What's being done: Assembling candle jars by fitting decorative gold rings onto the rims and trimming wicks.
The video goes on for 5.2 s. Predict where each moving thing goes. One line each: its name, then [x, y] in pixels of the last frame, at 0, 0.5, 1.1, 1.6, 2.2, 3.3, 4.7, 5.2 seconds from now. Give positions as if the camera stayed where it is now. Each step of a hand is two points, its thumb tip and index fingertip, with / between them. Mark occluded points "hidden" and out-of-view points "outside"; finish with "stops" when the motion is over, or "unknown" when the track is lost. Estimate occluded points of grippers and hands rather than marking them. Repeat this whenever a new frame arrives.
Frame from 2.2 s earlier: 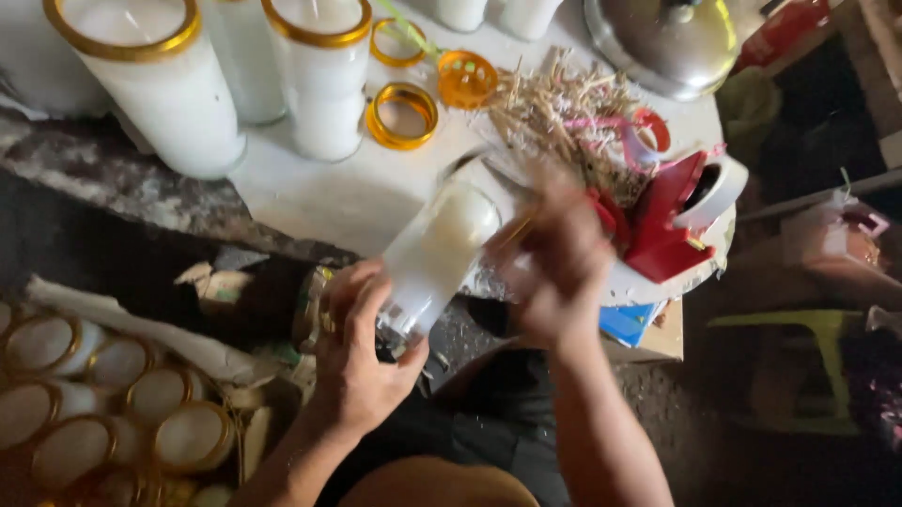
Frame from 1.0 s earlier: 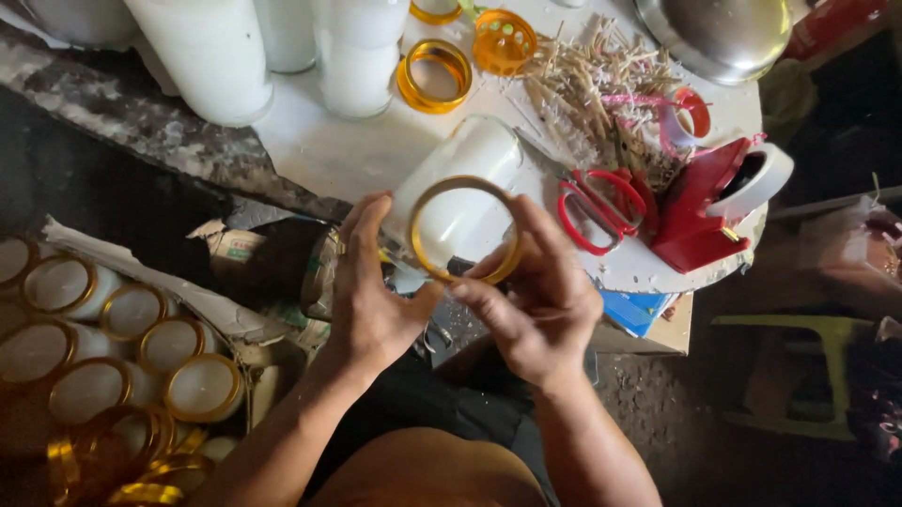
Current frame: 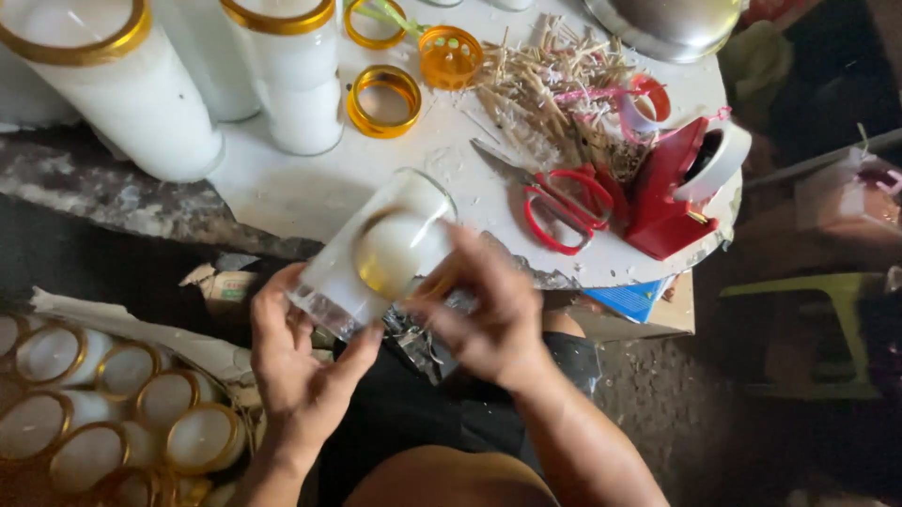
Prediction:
white candle in glass jar: [369, 253] [366, 249] [383, 254] [403, 256] [352, 286] [357, 294] [508, 195] [509, 196]
gold ring: [406, 253] [504, 160] [502, 172] [394, 279] [439, 193] [400, 226] [579, 129] [520, 154]
left hand: [378, 332]/[308, 274] [354, 320]/[305, 271] [385, 327]/[303, 268] [395, 318]/[323, 274] [314, 359]/[297, 286] [327, 360]/[316, 293] [535, 231]/[508, 100] [539, 215]/[510, 97]
right hand: [409, 309]/[446, 228] [484, 199]/[548, 141] [490, 216]/[553, 157] [420, 324]/[445, 254] [436, 247]/[475, 152] [416, 265]/[423, 178] [617, 73]/[578, 89] [531, 102]/[533, 132]

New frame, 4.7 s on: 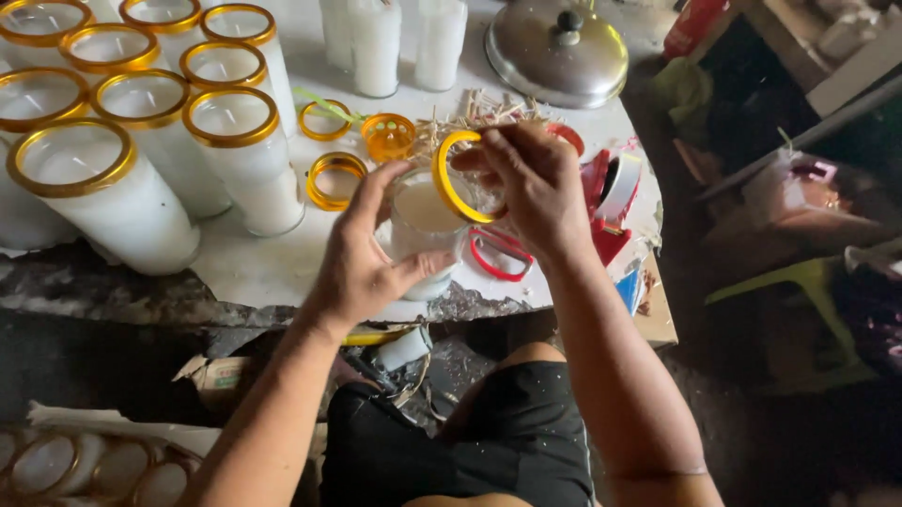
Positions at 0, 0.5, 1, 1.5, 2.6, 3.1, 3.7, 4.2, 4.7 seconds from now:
gold ring: [468, 177] [438, 203] [420, 200] stops
strip of clear tape: hidden hidden hidden hidden hidden [592, 332] [586, 345] [502, 305] [471, 261]
left hand: [450, 260]/[409, 166] [452, 248]/[411, 164] [436, 277]/[385, 150] [433, 252]/[404, 160] [588, 224]/[621, 264] [604, 234]/[618, 260] [608, 241]/[618, 261] [410, 274]/[420, 261] [372, 210]/[379, 206]
right hand: [485, 134]/[464, 149] [438, 163]/[446, 185] [484, 229]/[476, 208] [467, 224]/[471, 179] [633, 235]/[689, 201] [578, 435]/[608, 428] [578, 417]/[597, 403] [587, 345]/[609, 320] [559, 277]/[560, 265]

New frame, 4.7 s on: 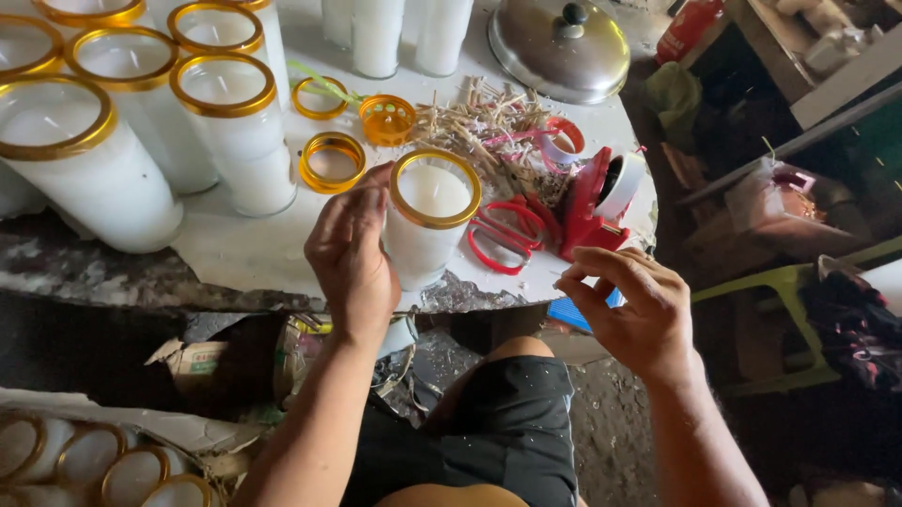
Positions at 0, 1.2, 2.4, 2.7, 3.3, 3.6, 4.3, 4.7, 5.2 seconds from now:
gold ring: [435, 189] [435, 192] [429, 207] [426, 195] [438, 183] stops
strip of clear tape: [479, 251] [455, 212] [464, 232] hidden hidden hidden hidden hidden hidden
left hand: [380, 193]/[387, 189] [421, 232]/[416, 127] [442, 275]/[423, 157] [459, 259]/[382, 138] [463, 233]/[414, 137] [467, 241]/[390, 152] [474, 230]/[409, 164] [559, 322]/[565, 306] [588, 223]/[612, 259]
right hand: [567, 271]/[569, 259] [481, 207]/[470, 190] [480, 230]/[480, 183] [485, 192]/[473, 164] [456, 220]/[476, 153] [497, 228]/[499, 176] [519, 233]/[502, 222] [646, 235]/[649, 221] [648, 332]/[678, 338]

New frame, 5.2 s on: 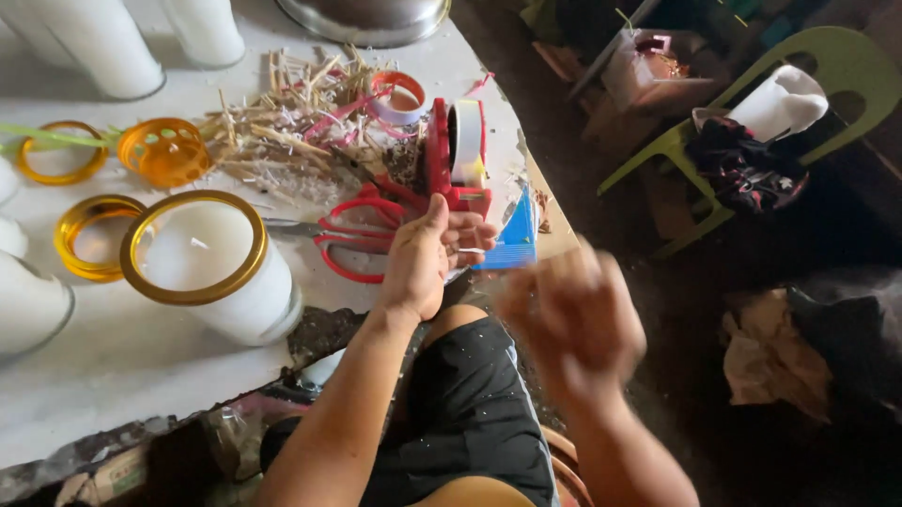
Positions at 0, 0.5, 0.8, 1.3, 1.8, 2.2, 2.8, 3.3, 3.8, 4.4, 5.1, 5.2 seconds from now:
white candle in glass jar: [218, 272] [218, 272] [218, 272] [218, 272] [218, 272] [238, 265] [237, 266] [185, 328] [183, 325] [180, 308] [118, 357] [35, 381]
gold ring: [194, 246] [194, 246] [194, 246] [194, 246] [194, 246] [209, 240] [214, 239] [145, 302] [143, 304] [140, 282] [56, 336] outside
strip of clear tape: [486, 246] [468, 332] [489, 351] [269, 355] [282, 288] [280, 346] [304, 234] [201, 329] [227, 280] hidden hidden hidden
left hand: [437, 193]/[480, 218] [466, 212]/[484, 227] [462, 234]/[486, 250] [91, 344]/[102, 341] [141, 212]/[137, 212] [304, 274]/[120, 224] [288, 281]/[147, 208] [252, 314]/[138, 216] [231, 336]/[170, 236] [257, 363]/[135, 243] [186, 382]/[25, 340] [108, 413]/outside
right hand: [518, 309]/[546, 308] [469, 430]/[496, 435] [509, 450]/[529, 433] [397, 336]/[401, 329] [392, 313]/[372, 308] [337, 436]/[332, 404] [336, 198]/[356, 188] [206, 331]/[194, 304] [229, 261]/[243, 240] [209, 209]/[182, 203] [238, 355]/[206, 280] [262, 426]/[227, 356]

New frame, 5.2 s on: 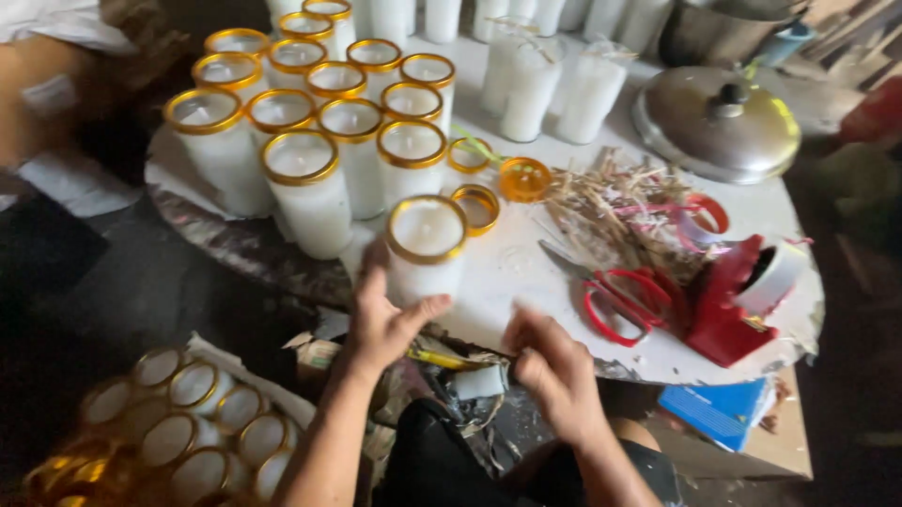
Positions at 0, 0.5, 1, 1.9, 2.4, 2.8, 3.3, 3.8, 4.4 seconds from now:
white candle in glass jar: [424, 256] [369, 207] [365, 193] stops
gold ring: [427, 228] [365, 179] [363, 163] stops
white candle in glass jar: [592, 93] [592, 93] [592, 93] [592, 93] [592, 93] [592, 93] [581, 105] [605, 168] [570, 224]
gold ring: [475, 208] [475, 208] [475, 208] [561, 215] [552, 213] stops
gold ring: [475, 214] [475, 214] [475, 214] [563, 219] [549, 210] stops
orange perforated lid: [524, 179] [524, 179] [524, 179] [600, 177] [582, 168] stops
thin gold ring: [468, 154] [468, 154] [468, 154] [564, 164] stops
wooden wick holder stick: [606, 52] hidden hidden hidden hidden hidden [595, 65] [590, 105] [579, 185]
left hand: [444, 296]/[395, 232] [397, 254]/[349, 242] [489, 253]/[493, 235] [559, 200]/[569, 181] [536, 161]/[537, 144] [530, 167]/[534, 146] [536, 163]/[529, 137] [546, 130]/[561, 140] [554, 241]/[586, 199]
right hand: [522, 363]/[512, 309] [480, 420]/[477, 413] [473, 415]/[472, 413] [476, 406]/[474, 410] unknown

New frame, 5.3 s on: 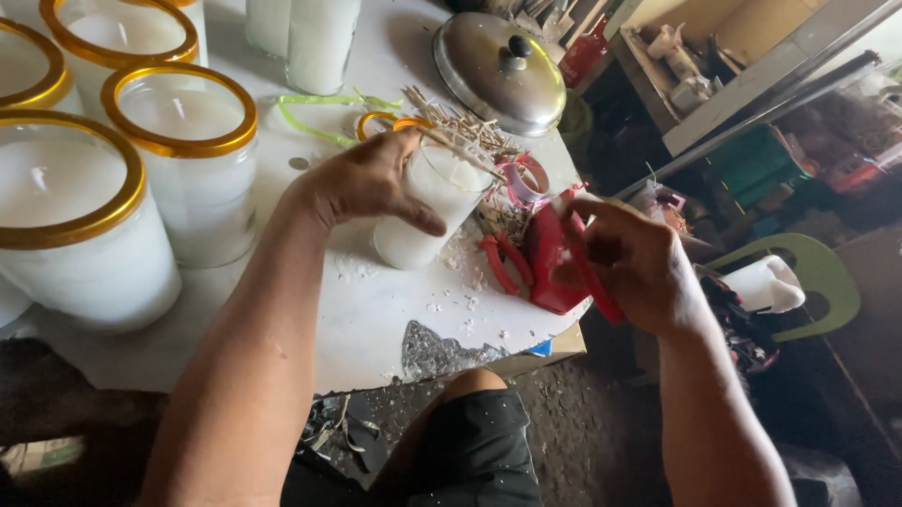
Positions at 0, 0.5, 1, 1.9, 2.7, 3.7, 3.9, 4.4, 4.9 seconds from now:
white candle in glass jar: [431, 201] [435, 211] [436, 210] [441, 216] [452, 207] stops
red-handled scissors: [585, 261] [543, 208] [529, 213] [496, 279] [470, 276] stops
gold ring: hidden hidden hidden hidden [384, 177] [385, 136] [364, 130] [368, 132] [531, 377]
left hand: [433, 240]/[421, 151] [451, 243]/[431, 186] [451, 256]/[455, 179] [454, 244]/[461, 167] [380, 206]/[378, 202] [386, 167]/[371, 155] [386, 172]/[367, 164] [399, 157]/[370, 166] [503, 438]/[500, 382]
right hand: [559, 261]/[561, 201] [537, 236]/[536, 200] [533, 241]/[520, 192] [483, 283]/[499, 242] [464, 284]/[478, 266] [468, 283]/[479, 270] [467, 283]/[479, 272] [505, 297]/[511, 280] [508, 367]/[496, 341]

